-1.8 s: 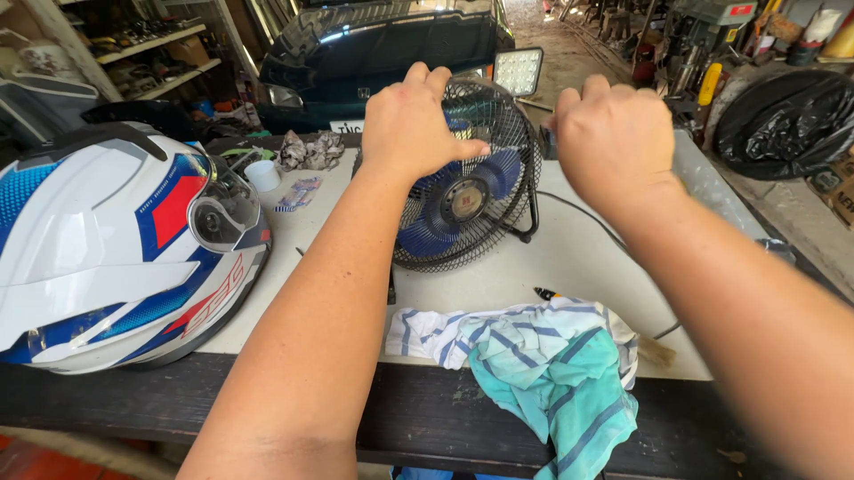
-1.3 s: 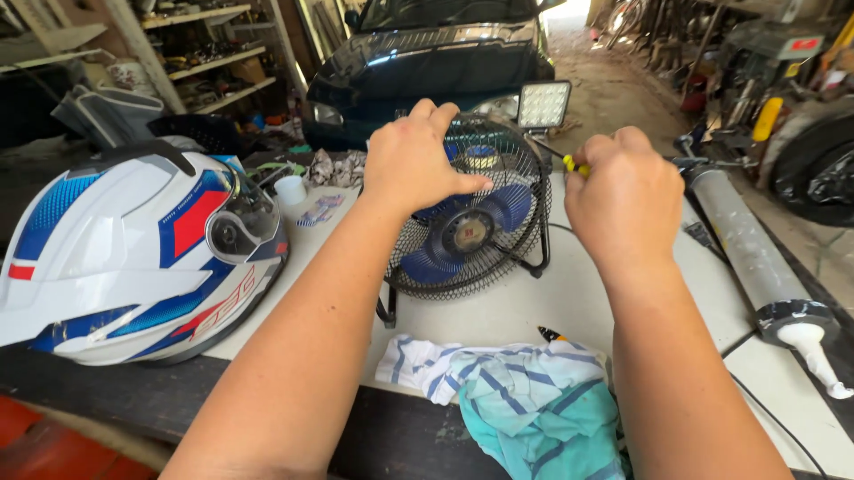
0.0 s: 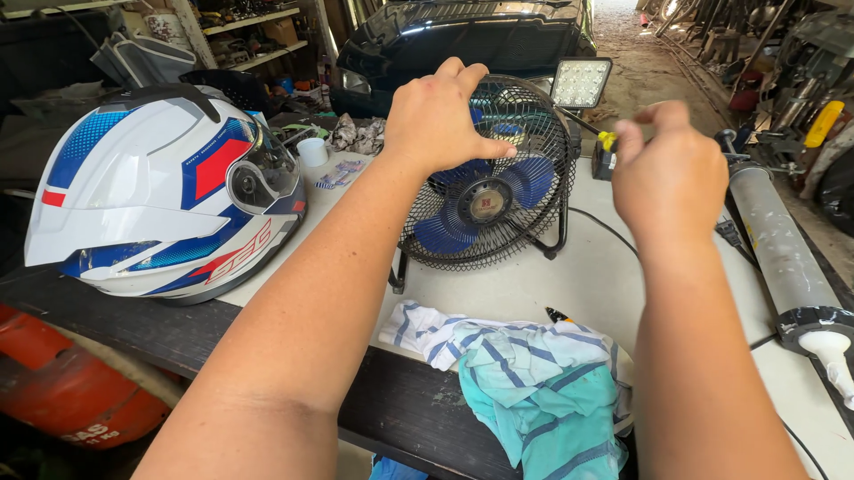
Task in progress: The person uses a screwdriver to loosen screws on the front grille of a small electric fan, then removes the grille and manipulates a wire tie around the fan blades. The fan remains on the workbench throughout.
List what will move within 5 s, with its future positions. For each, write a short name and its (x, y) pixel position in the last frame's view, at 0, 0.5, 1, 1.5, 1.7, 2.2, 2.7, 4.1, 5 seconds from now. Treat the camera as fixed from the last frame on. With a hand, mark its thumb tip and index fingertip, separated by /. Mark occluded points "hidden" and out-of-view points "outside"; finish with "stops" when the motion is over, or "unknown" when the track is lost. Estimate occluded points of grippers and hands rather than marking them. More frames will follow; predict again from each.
yellow and black screwdriver: (603, 137) (598, 143) (600, 133) (594, 256) (538, 287) (534, 288) (534, 288) (534, 288) (528, 280)
left hand: (511, 159)/(476, 68) (509, 157)/(477, 68) (508, 158)/(475, 68) (505, 157)/(477, 70) (504, 155)/(475, 67) (502, 160)/(474, 75) (508, 153)/(473, 67) (435, 203)/(377, 141) (435, 201)/(380, 140)
right hand: (617, 133)/(645, 126) (599, 144)/(631, 147) (599, 130)/(626, 135) (595, 281)/(596, 261) (552, 298)/(559, 271) (603, 245)/(562, 216) (535, 203)/(560, 184) (551, 211)/(574, 200) (557, 302)/(567, 284)

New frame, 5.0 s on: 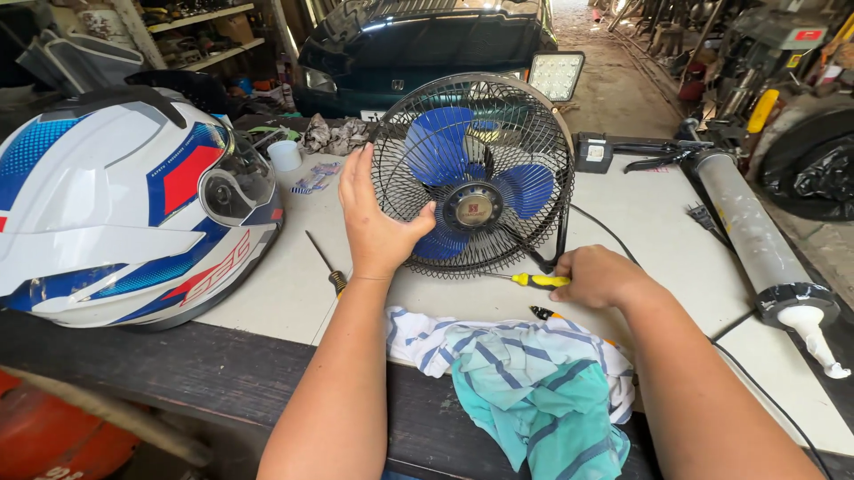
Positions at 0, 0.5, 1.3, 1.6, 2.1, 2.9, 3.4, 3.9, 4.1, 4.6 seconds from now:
yellow and black screwdriver: (523, 280) (629, 105) (595, 134) (595, 135) (598, 133) (606, 119) (586, 131) (569, 144) (575, 134) (595, 127)
right hand: (553, 300)/(561, 280) (652, 118)/(686, 100) (611, 150)/(646, 133) (609, 149)/(644, 134) (620, 149)/(651, 128) (627, 115)/(634, 114) (593, 154)/(650, 172) (556, 170)/(571, 160) (578, 146)/(605, 123) (621, 148)/(624, 133)

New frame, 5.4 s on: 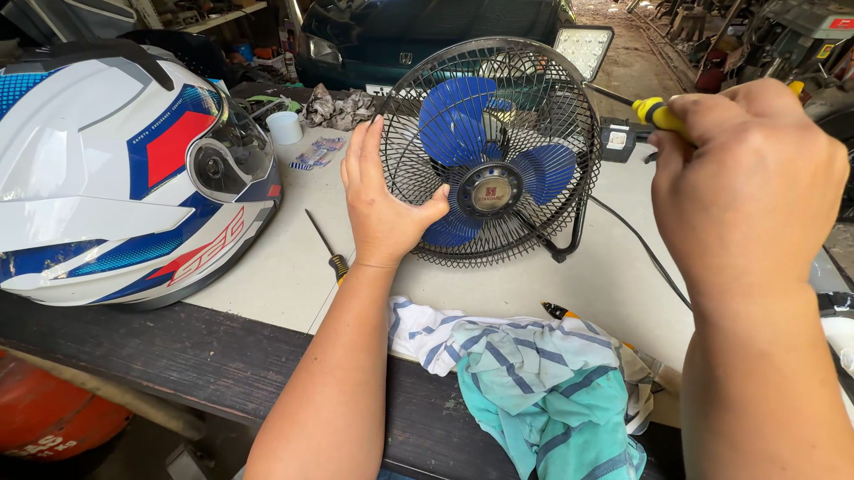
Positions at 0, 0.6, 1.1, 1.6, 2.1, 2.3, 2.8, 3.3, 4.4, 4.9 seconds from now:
yellow and black screwdriver: (649, 111) (647, 120) (641, 117) (666, 115) (620, 128) (629, 124) (626, 112) (632, 121) (633, 120) (641, 182)
right hand: (675, 140)/(682, 128) (650, 150)/(692, 122) (658, 139)/(682, 131) (676, 122)/(714, 119) (641, 154)/(662, 156) (630, 134)/(649, 153) (652, 158)/(636, 107) (629, 129)/(652, 133) (642, 142)/(669, 141) (619, 165)/(600, 175)

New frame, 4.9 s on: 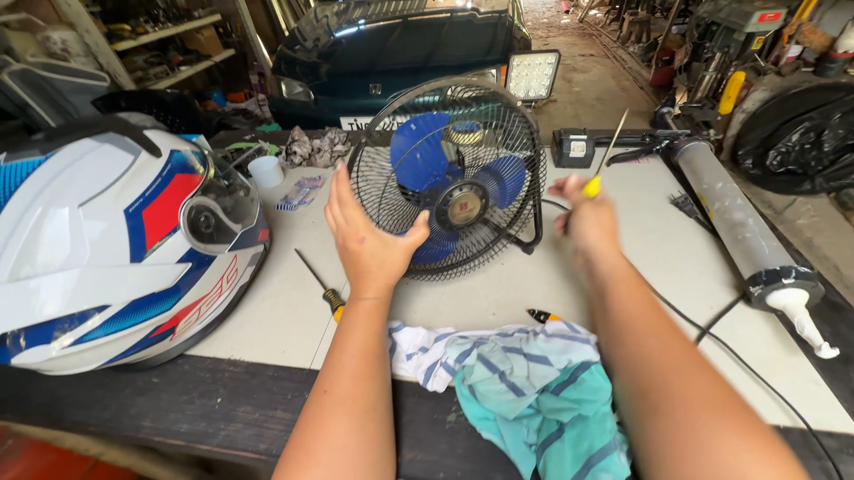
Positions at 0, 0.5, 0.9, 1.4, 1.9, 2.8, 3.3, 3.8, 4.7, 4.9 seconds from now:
yellow and black screwdriver: (594, 184) (569, 206) (501, 281) (508, 275) stops
left hand: (425, 214)/(341, 163) (419, 215)/(331, 173) (408, 217)/(340, 167) (404, 223)/(354, 170) (416, 224)/(362, 173) (420, 226)/(363, 163) (422, 226)/(364, 160) (424, 225)/(366, 160) (428, 215)/(355, 160) (435, 211)/(358, 156)
right hand: (572, 172)/(558, 182) (550, 199)/(549, 210) (505, 288)/(530, 275) (399, 339)/(400, 331) (373, 336)/(382, 332) (402, 130)/(395, 119) (401, 135)/(400, 122) (400, 130)/(394, 117) (400, 132)/(400, 119) (399, 136)/(398, 123)

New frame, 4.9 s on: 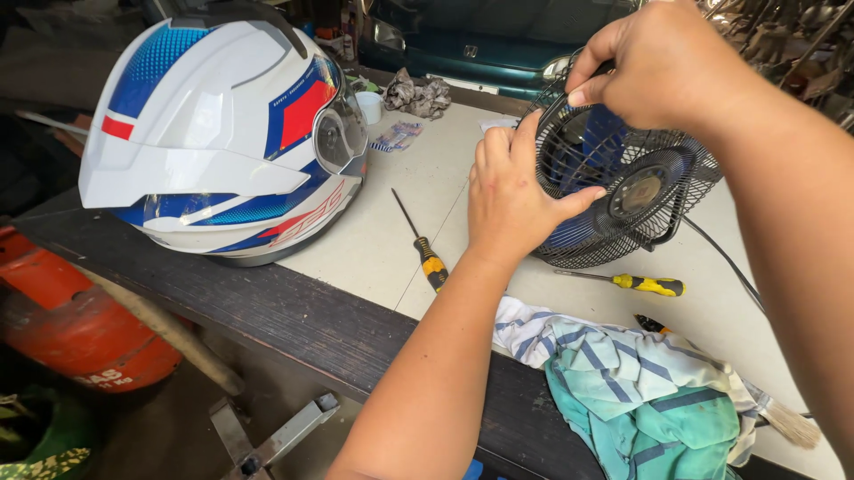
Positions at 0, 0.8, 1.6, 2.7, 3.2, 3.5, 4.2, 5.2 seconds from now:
small black electric fan with blue blades: (622, 163) (620, 160) (611, 163) (609, 158) (616, 154) (614, 172) (631, 154) (603, 162)
left hand: (598, 192)/(534, 112) (615, 214)/(560, 134) (609, 209)/(588, 129) (604, 201)/(552, 115) (603, 201)/(554, 116) (597, 177)/(539, 110) (607, 196)/(538, 96) (585, 198)/(537, 106)
right hand: (579, 101)/(581, 87) (601, 87)/(602, 73) (599, 99)/(597, 90) (580, 86)/(577, 76) (576, 87)/(578, 79) (567, 100)/(563, 89) (569, 102)/(570, 95) (571, 101)/(570, 93)

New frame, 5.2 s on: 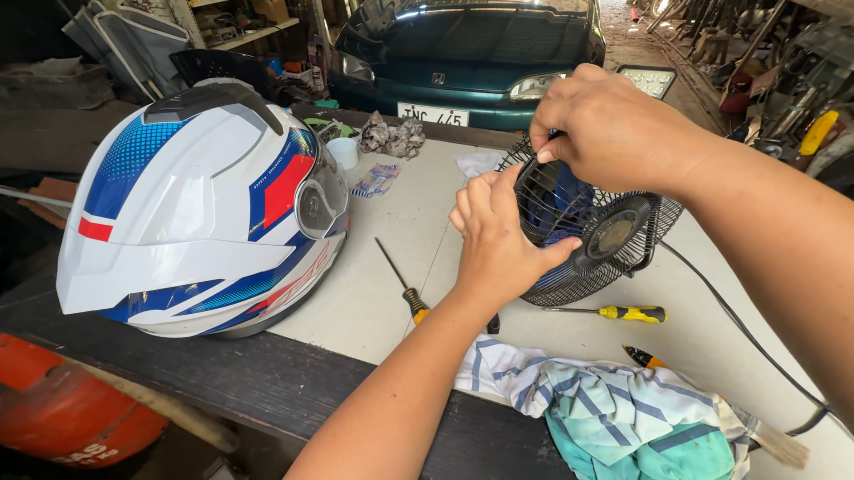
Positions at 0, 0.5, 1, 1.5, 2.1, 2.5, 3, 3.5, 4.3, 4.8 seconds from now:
small black electric fan with blue blades: (587, 213) (594, 212) (605, 211) (608, 207) (625, 207) (633, 190) (632, 186) (633, 192) (638, 199) (646, 196)
left hand: (574, 246)/(517, 163) (575, 232)/(530, 151) (579, 231)/(536, 154) (585, 232)/(540, 154) (585, 223)/(542, 151) (596, 209)/(557, 136) (589, 216)/(550, 134) (594, 219)/(553, 136) (603, 233)/(559, 151) (608, 229)/(561, 149)
right hand: (549, 157)/(547, 150) (544, 160)/(548, 153) (548, 160)/(552, 147) (636, 168)/(643, 151) (592, 318)/(594, 312) (567, 297)/(580, 298) (579, 296)/(578, 297) (577, 304)/(574, 303) (592, 316)/(594, 319) (591, 298)/(595, 303)

